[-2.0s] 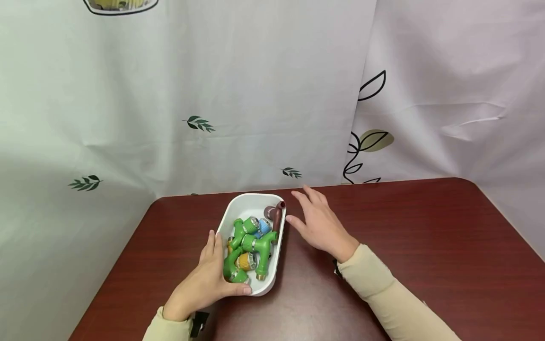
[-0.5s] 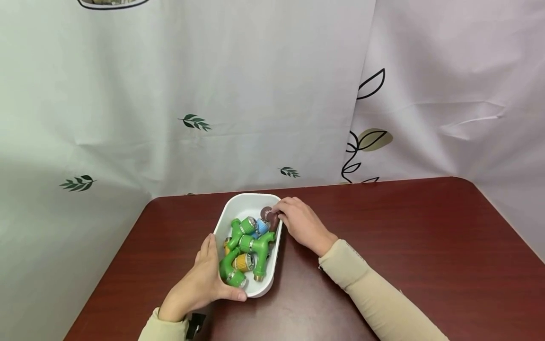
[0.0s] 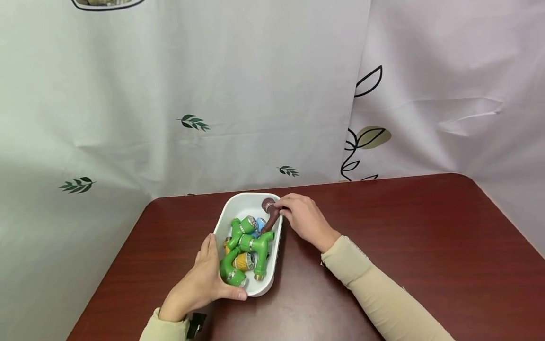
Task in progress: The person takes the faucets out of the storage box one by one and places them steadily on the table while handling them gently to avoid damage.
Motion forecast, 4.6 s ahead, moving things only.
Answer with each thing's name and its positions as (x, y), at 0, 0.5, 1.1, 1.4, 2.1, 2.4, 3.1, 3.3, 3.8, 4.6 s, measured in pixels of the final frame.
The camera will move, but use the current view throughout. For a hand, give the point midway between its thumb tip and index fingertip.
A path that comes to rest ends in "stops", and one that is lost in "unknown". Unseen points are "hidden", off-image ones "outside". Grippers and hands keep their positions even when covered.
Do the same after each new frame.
brown faucet: (272, 213) (275, 208) (278, 197) (284, 193) (301, 185) (304, 186) (308, 194) (309, 195) (309, 199) (310, 200)
right hand: (274, 210) (277, 204) (283, 193) (290, 187) (308, 180) (311, 182) (314, 187) (314, 189) (315, 192) (320, 199)

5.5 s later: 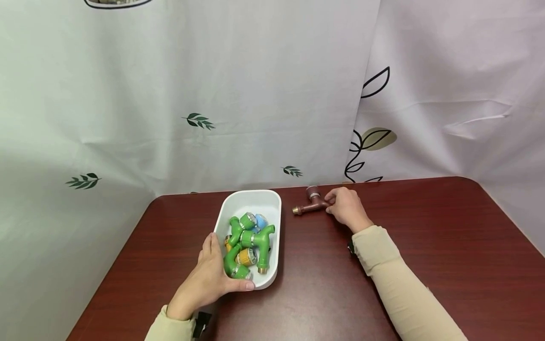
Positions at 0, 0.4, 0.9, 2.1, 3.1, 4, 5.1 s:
right hand: (324, 206) (323, 206) (321, 205) (306, 199) (284, 205) (265, 227) (259, 242)

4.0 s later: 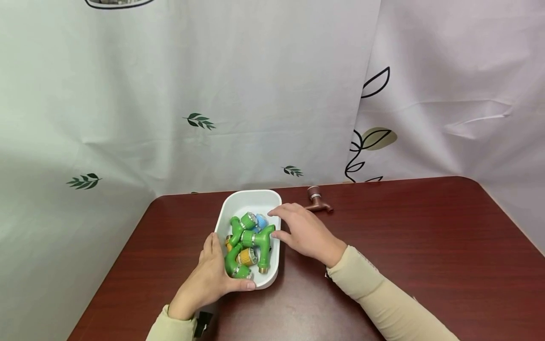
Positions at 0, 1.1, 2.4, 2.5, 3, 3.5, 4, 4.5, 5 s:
right hand: (266, 227) (260, 242) (259, 244) (259, 244) (261, 244) (267, 240) (267, 239) (274, 241) (274, 235)

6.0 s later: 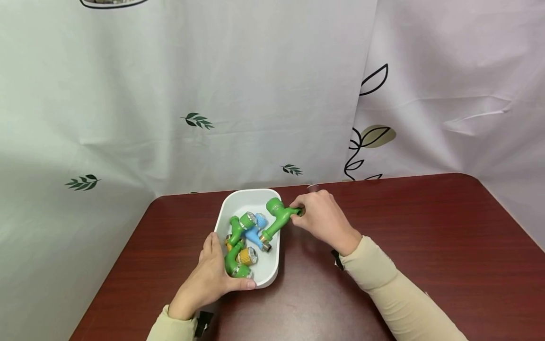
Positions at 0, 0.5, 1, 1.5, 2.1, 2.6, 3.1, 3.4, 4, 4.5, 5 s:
green faucet: (280, 216) (297, 203) (313, 195) (329, 192) (345, 189) (353, 189) (356, 193) (357, 194) stops
right hand: (289, 214) (306, 201) (324, 193) (341, 190) (356, 186) (363, 188) (368, 191) (369, 192) (370, 196) (370, 201) (369, 203)

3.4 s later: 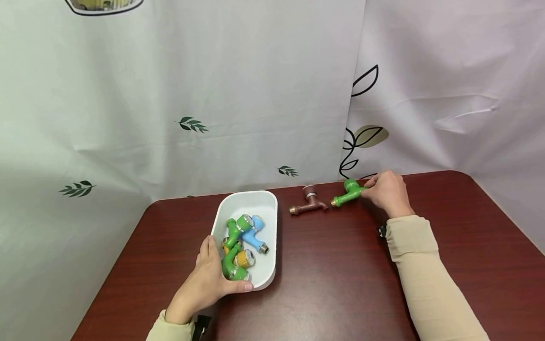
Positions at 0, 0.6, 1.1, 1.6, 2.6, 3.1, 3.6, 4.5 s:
right hand: (364, 191) (364, 195) (365, 200) (364, 202) (350, 190) (309, 195) (281, 213) (251, 246)

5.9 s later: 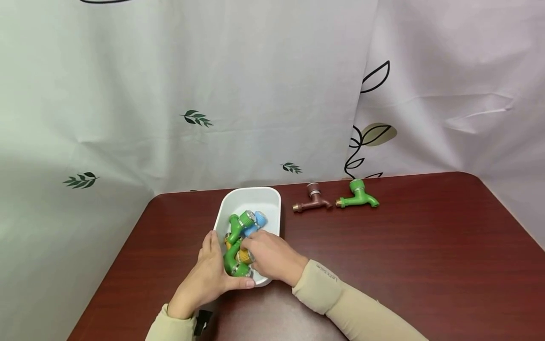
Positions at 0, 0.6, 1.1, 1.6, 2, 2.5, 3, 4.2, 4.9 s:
yellow faucet: (243, 255) (243, 256) (244, 254) (246, 251) (251, 253) (258, 251) (259, 245) (263, 226) (278, 222)
right hand: (245, 261) (246, 259) (245, 258) (243, 256) (247, 253) (254, 250) (258, 242) (270, 225) (287, 224)

